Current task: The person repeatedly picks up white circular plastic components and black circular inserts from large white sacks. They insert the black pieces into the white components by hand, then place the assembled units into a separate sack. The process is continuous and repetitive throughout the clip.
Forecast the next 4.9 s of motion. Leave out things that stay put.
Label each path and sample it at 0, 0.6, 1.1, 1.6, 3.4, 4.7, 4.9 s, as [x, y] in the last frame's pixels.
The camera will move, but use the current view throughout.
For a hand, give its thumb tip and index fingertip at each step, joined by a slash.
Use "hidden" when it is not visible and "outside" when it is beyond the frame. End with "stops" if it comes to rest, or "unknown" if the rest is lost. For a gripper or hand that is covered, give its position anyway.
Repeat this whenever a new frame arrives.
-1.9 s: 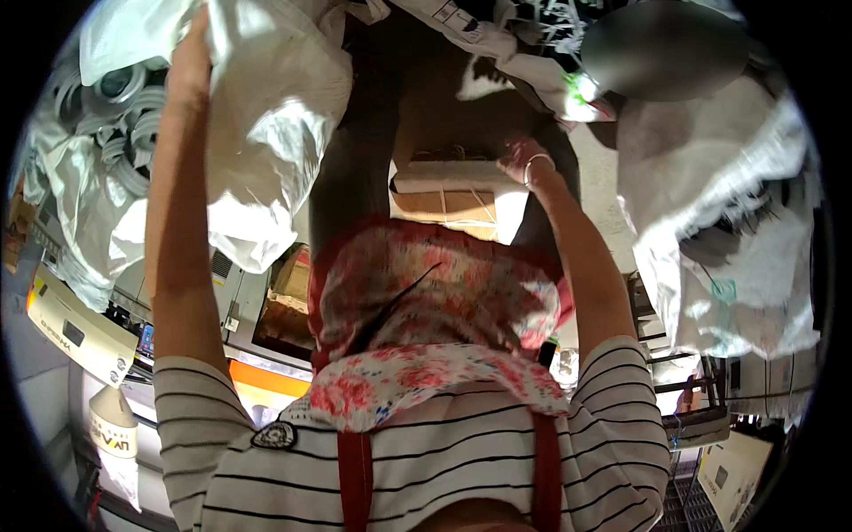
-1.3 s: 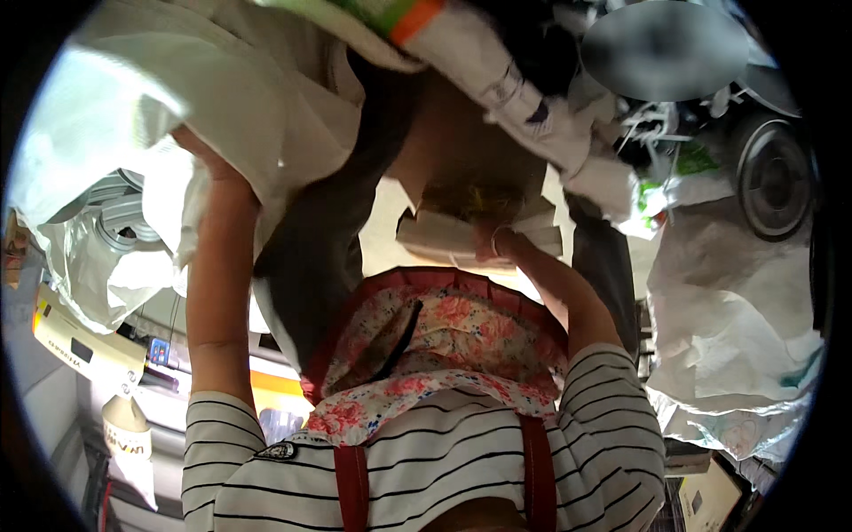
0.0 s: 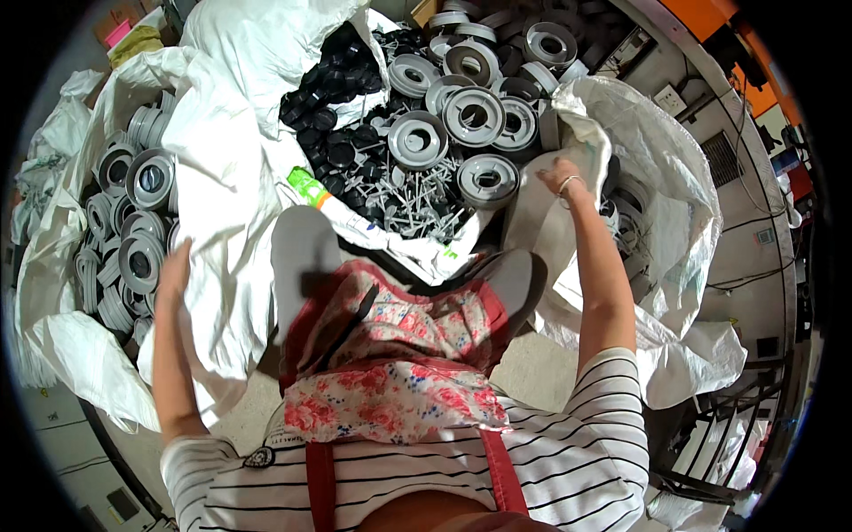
large white woven sack: [166, 239] [168, 232] [171, 195] stops
grey plastic ring: [547, 126] [547, 118] [536, 129] [437, 162] hidden hidden hidden
left hand: [188, 241]/[189, 244] [234, 300]/[224, 294] [182, 246]/[181, 250] [345, 100]/[343, 98] [349, 101]/[345, 104] [338, 112]/[338, 117] [345, 105]/[346, 110]
right hand: [537, 170]/[556, 163] [528, 131]/[551, 125] [514, 117]/[531, 116] [550, 58]/[575, 56] [524, 72]/[524, 68] [556, 66]/[583, 56] [560, 75]/[586, 62]

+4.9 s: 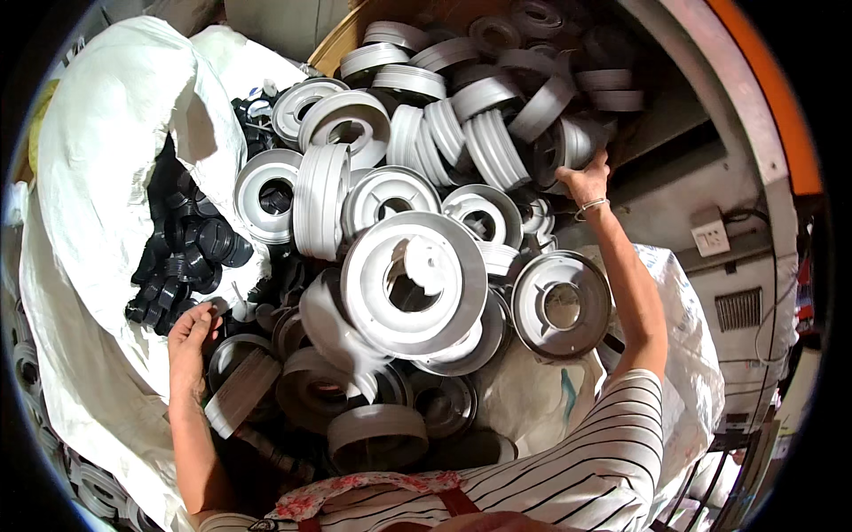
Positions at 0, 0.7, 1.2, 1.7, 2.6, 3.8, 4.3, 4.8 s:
large white woven sack: [87, 386] [87, 386] [87, 386] [87, 386] [91, 453] [96, 471] stops
grey plastic ring: [570, 149] [406, 254] [437, 249] [437, 249] hidden hidden hidden hidden
grey plastic ring: hidden hidden hidden hidden [221, 512] [221, 512] [229, 493] [184, 472]
left hand: [203, 312]/[210, 306] [170, 293]/[192, 283] [175, 304]/[192, 293] [185, 316]/[197, 303] unknown
right hand: [558, 170]/[600, 144] [499, 384]/[513, 257] [524, 137]/[560, 104] [514, 141]/[556, 133] [540, 357]/[569, 339] [309, 474]/[292, 453] [247, 365]/[279, 306] [338, 478]/[328, 451]

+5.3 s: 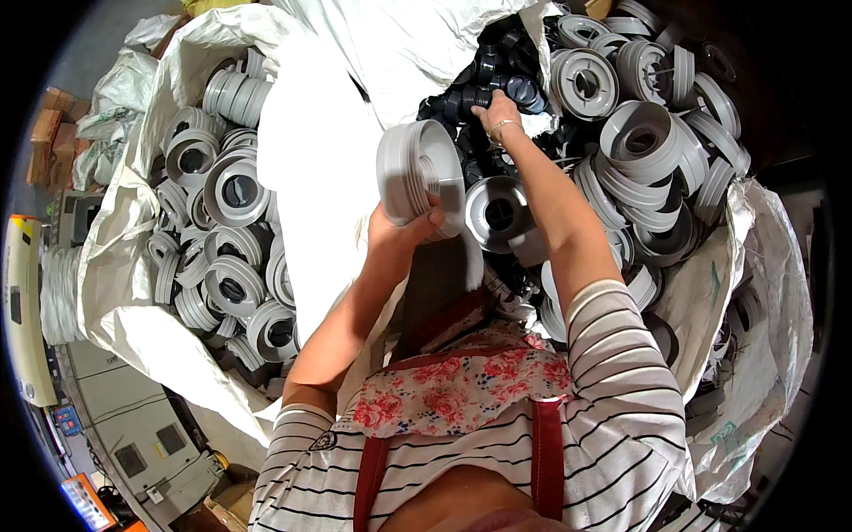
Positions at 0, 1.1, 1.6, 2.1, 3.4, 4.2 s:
grey plastic ring: [421, 177] [504, 270] [498, 264] [467, 259] hidden hidden
black threaded cap: [490, 101] [507, 252] [504, 242] [478, 254] hidden hidden
grey plastic ring: hidden hidden hidden hidden [433, 192] [479, 228]
black threaded cap: hidden hidden hidden hidden [489, 143] [499, 234]
left hand: [440, 215]/[430, 195] [487, 259]/[492, 245] [487, 268]/[489, 250] [471, 286]/[460, 252] [433, 204]/[441, 196] [475, 263]/[478, 244]
right hand: [474, 112]/[494, 102] [509, 274]/[507, 225] [493, 265]/[507, 222] [476, 270]/[494, 265] [493, 147]/[498, 146] [497, 273]/[501, 211]

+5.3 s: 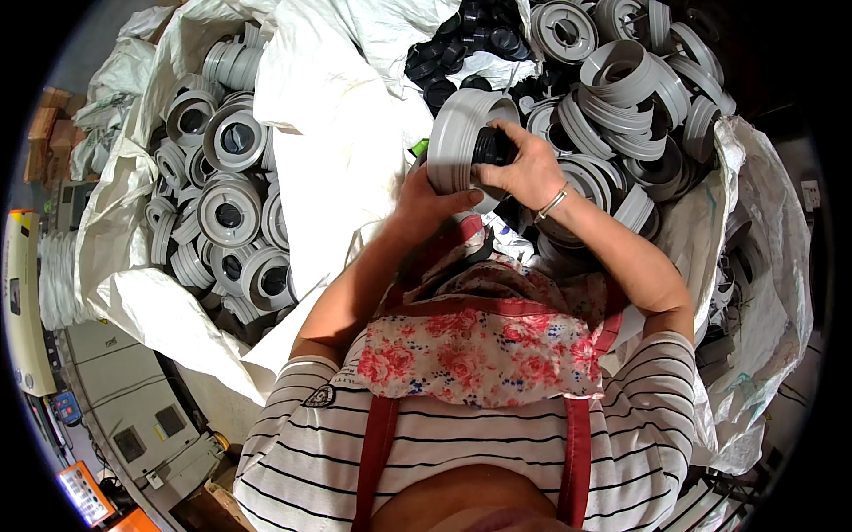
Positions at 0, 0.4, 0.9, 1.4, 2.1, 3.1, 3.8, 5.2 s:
grey plastic ring: [471, 146] [470, 141] [246, 69] [326, 210] stops
black threaded cap: [494, 146] [486, 150] [393, 155] [298, 170] [298, 170] [298, 170] [298, 170] hidden
grey plastic ring: [618, 73] [618, 73] [627, 73] [454, 130] [449, 119] [467, 132] [444, 117] hidden
black threaded cap: hidden hidden hidden hidden [472, 96] [486, 139] [463, 125] hidden
left hand: [476, 195]/[468, 173] [471, 188]/[465, 169] [314, 102]/[248, 90] [433, 122]/[447, 124] [439, 125]/[449, 124] [470, 173]/[464, 151] [459, 163]/[447, 140] [506, 189]/[494, 153]
right hand: [477, 171]/[494, 129] [482, 170]/[502, 176] [593, 98]/[586, 83] [476, 127]/[487, 115] [476, 104]/[493, 76] [484, 164]/[478, 110] [462, 143]/[471, 113] [511, 77]/[514, 77]

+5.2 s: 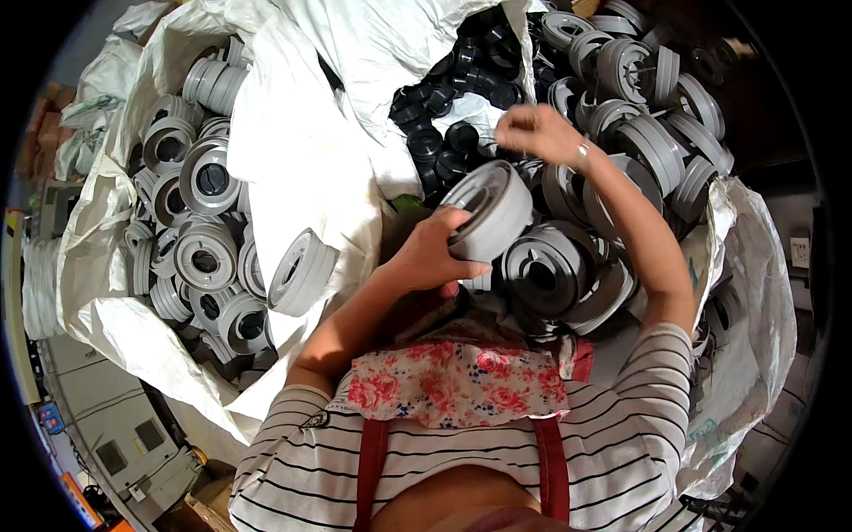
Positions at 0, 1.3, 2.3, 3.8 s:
grey plastic ring: [485, 210] [443, 246] [387, 201] hidden
left hand: [482, 272]/[474, 227] [416, 243]/[431, 233] [393, 257]/[346, 202] [439, 231]/[460, 212]
right hand: [500, 143]/[504, 139] [475, 266]/[438, 229] [440, 183]/[441, 229] [472, 227]/[489, 190]

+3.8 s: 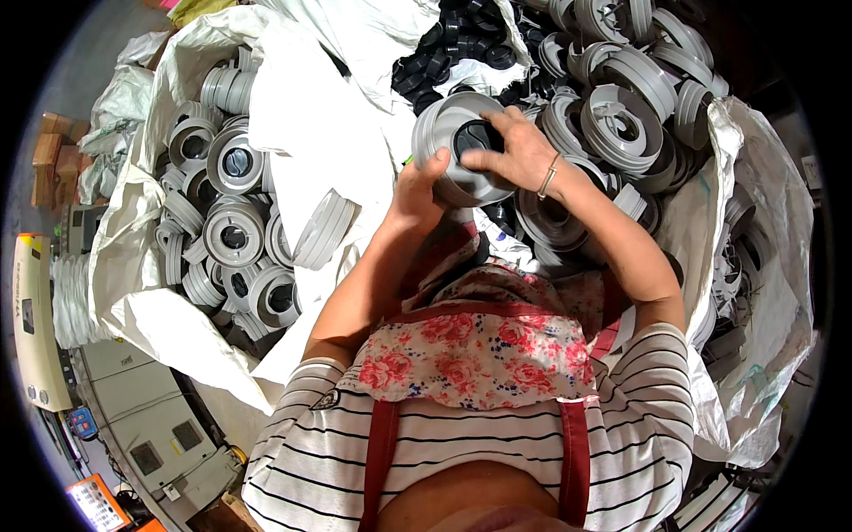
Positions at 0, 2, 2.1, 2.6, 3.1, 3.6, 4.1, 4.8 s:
grey plastic ring: [463, 149] [288, 100] [225, 126] [237, 160] stops
black threaded cap: [477, 144] hidden hidden [237, 162] stops
grey plastic ring: [620, 129] [620, 129] [622, 122] [449, 113] [416, 109] [449, 119] [469, 160] [450, 145]
black threaded cap: hidden hidden hidden hidden [499, 53] [465, 114] [484, 163] [469, 153]
left hand: [440, 151]/[461, 142] [355, 124]/[295, 110] [292, 106]/[235, 106] [471, 148]/[451, 117] [429, 123]/[420, 117] [437, 128]/[444, 120] [447, 162]/[458, 157] [458, 188]/[441, 163]
right hand: [474, 154]/[486, 121] [545, 134]/[565, 128] [594, 137]/[608, 131] [491, 125]/[510, 129] [505, 60]/[513, 61] [465, 133]/[461, 91] [498, 184]/[464, 146] [464, 145]/[470, 151]

